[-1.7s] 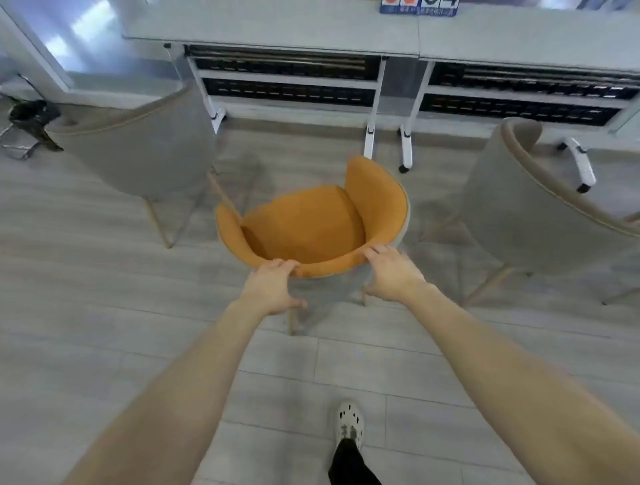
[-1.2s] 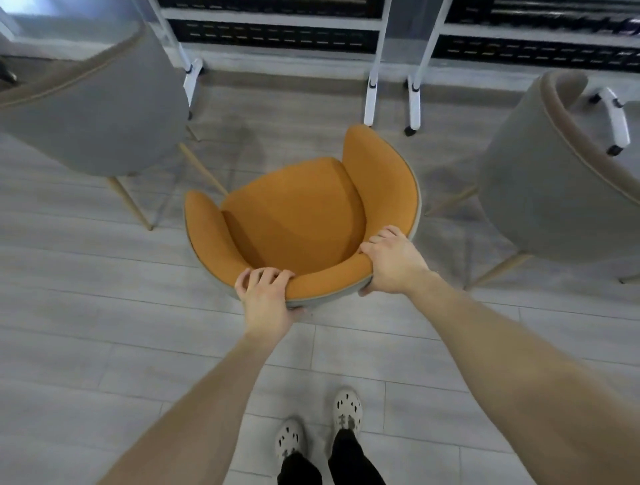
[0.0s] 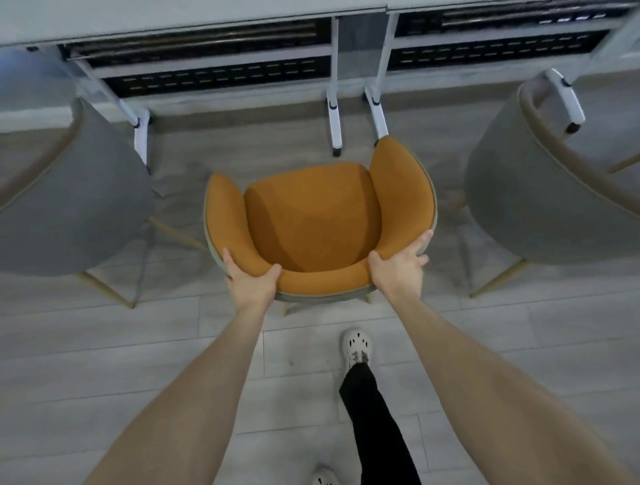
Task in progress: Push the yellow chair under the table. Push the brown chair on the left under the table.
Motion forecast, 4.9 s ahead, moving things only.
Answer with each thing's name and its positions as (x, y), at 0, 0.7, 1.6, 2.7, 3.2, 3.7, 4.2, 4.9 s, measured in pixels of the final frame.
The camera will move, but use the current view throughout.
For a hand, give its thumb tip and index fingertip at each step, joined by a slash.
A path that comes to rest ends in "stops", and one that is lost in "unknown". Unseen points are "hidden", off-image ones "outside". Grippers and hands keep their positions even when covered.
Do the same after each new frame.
yellow armchair with grey back: (318, 225) (316, 126) (314, 74) (291, 91) stops
brown armchair with grey back: (65, 200) (65, 200) (65, 200) (65, 200) (75, 201) (88, 210) (96, 224) (143, 166)
left hand: (281, 263)/(223, 247) (276, 147)/(232, 126) (277, 73)/(246, 64) outside outside outside outside outside
right hand: (376, 256)/(434, 232) (364, 134)/(406, 107) (362, 64)/(396, 48) (66, 204)/(86, 199) (47, 156)/(98, 153) (67, 163)/(90, 128) (35, 217)/(69, 190) (109, 132)/(139, 115)

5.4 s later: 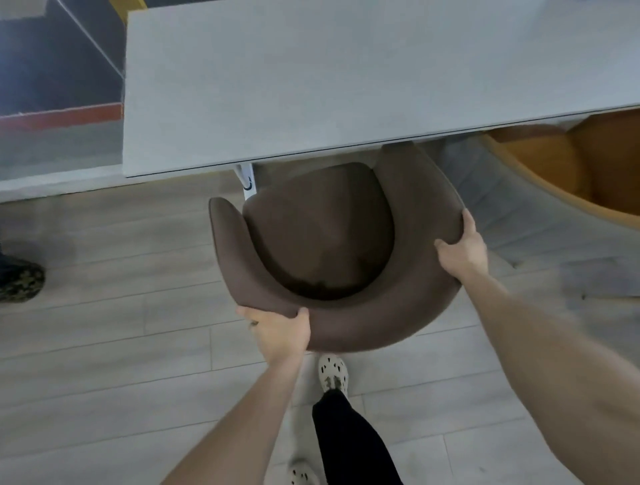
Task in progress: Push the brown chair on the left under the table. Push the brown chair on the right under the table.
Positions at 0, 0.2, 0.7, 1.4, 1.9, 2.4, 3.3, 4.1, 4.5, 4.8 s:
brown armchair with grey back: (330, 245) (328, 237) (344, 247) (332, 223) (316, 202) (316, 202) hidden hidden hidden hidden
left hand: (301, 311)/(235, 314) (294, 306)/(226, 305) (288, 305)/(223, 285) (283, 275)/(234, 271) (408, 379)/(392, 366) outside outside outside outside outside
right hand: (438, 239)/(467, 210) (437, 243)/(467, 215) (451, 285)/(487, 259) (444, 253)/(477, 236) (577, 430)/(578, 409) outside outside outside outside outside

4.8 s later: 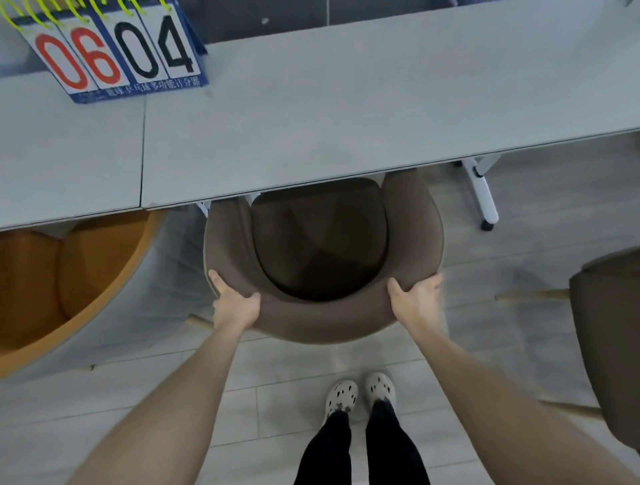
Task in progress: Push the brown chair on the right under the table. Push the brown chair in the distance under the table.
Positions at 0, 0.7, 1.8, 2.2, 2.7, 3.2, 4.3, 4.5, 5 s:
brown armchair with grey back: (322, 250) (317, 255) (358, 261) stops
brown armchair with grey back: (610, 340) (610, 340) (610, 340) (610, 340) (610, 340) (610, 340) (636, 339) outside outside
left hand: (256, 294)/(207, 271) (251, 298)/(203, 279) outside outside outside outside outside outside outside
right hand: (394, 279)/(436, 278) (382, 282)/(433, 280) outside outside outside outside outside outside outside

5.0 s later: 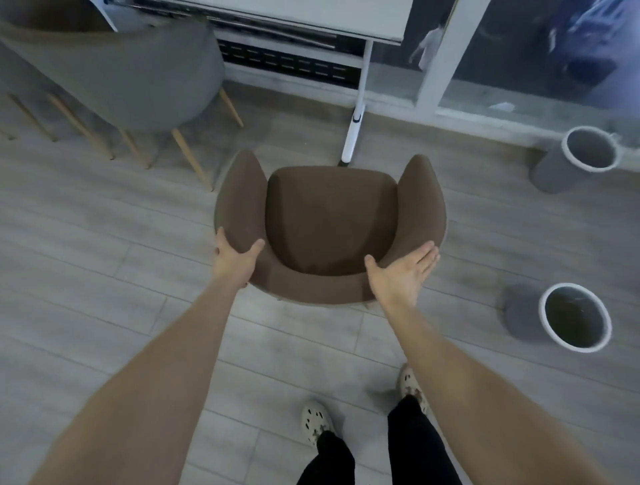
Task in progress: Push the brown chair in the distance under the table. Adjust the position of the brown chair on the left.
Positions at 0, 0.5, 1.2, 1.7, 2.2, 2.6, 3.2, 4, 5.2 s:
brown armchair with grey back: (330, 228) (319, 181) (307, 77) (303, 53) (294, 47) (266, 23) (187, 25) hidden hidden
left hand: (262, 241)/(222, 228) (251, 200)/(216, 176) (245, 98)/(219, 71) (247, 82)/(223, 55) (252, 81)/(225, 56) (212, 89)/(220, 77) (20, 80)/(34, 78) outside outside
right hand: (371, 259)/(434, 250) (381, 206)/(422, 213) (355, 104)/(388, 114) (355, 91)/(386, 99) (354, 94)/(388, 100) (259, 78)/(268, 93) (90, 80)/(117, 78) outside outside

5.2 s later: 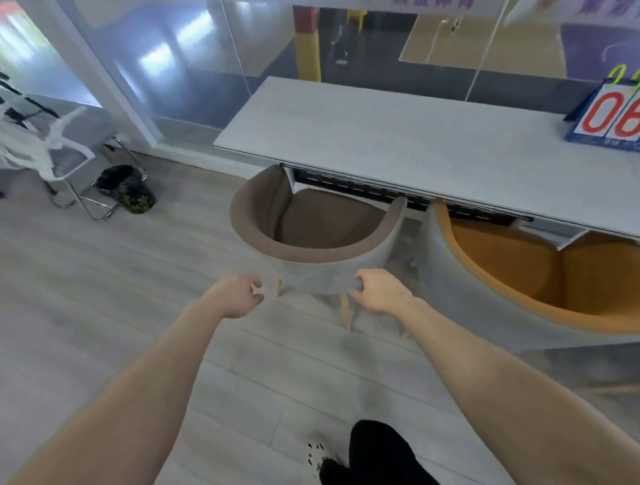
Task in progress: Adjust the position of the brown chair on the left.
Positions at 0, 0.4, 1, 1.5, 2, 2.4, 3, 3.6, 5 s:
brown armchair with grey back: (318, 228) (318, 228) (319, 231) (304, 246) (285, 253) (281, 254) (275, 258) (279, 255) (282, 252)
left hand: (262, 295)/(257, 286) (238, 253)/(253, 228) (246, 257)/(264, 244) (223, 266)/(239, 257) (205, 292)/(223, 267) (204, 291)/(216, 269) (196, 293)/(208, 274) (198, 292)/(210, 272) (198, 286)/(211, 267)
right hand: (352, 291)/(361, 289) (298, 271)/(320, 247) (308, 282)/(320, 261) (278, 298)/(293, 278) (241, 304)/(268, 282) (237, 304)/(259, 284) (227, 308)/(252, 287) (234, 307)/(256, 285) (230, 298)/(256, 279)

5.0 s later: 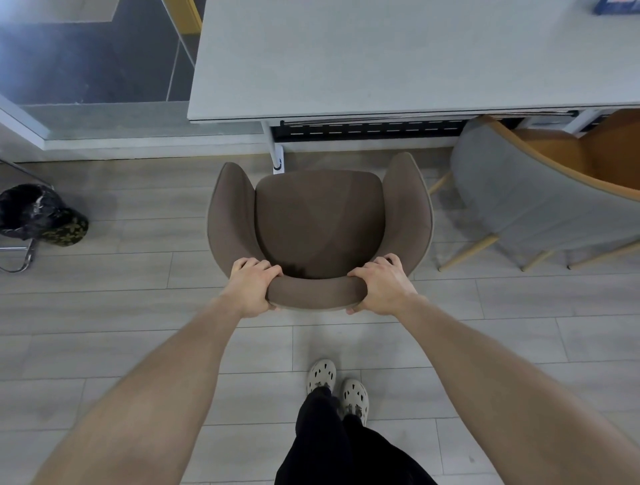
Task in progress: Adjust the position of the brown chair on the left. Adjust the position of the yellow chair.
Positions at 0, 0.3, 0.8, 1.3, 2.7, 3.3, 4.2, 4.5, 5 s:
yellow armchair with grey back: (552, 180) (552, 180) (552, 180) (552, 180) (552, 180) (553, 186) (557, 217) (556, 230) (551, 228)
left hand: (280, 311)/(280, 281) (280, 311)/(280, 281) (284, 319)/(284, 277) (348, 277)/(342, 258) (587, 174)/(540, 154) (553, 188)/(521, 163) (554, 236)/(517, 206) (554, 251)/(516, 222) (543, 245)/(511, 218)
right hand: (343, 311)/(349, 275) (343, 309)/(348, 274) (345, 310)/(349, 274) (430, 297)/(433, 273) outside outside outside outside outside

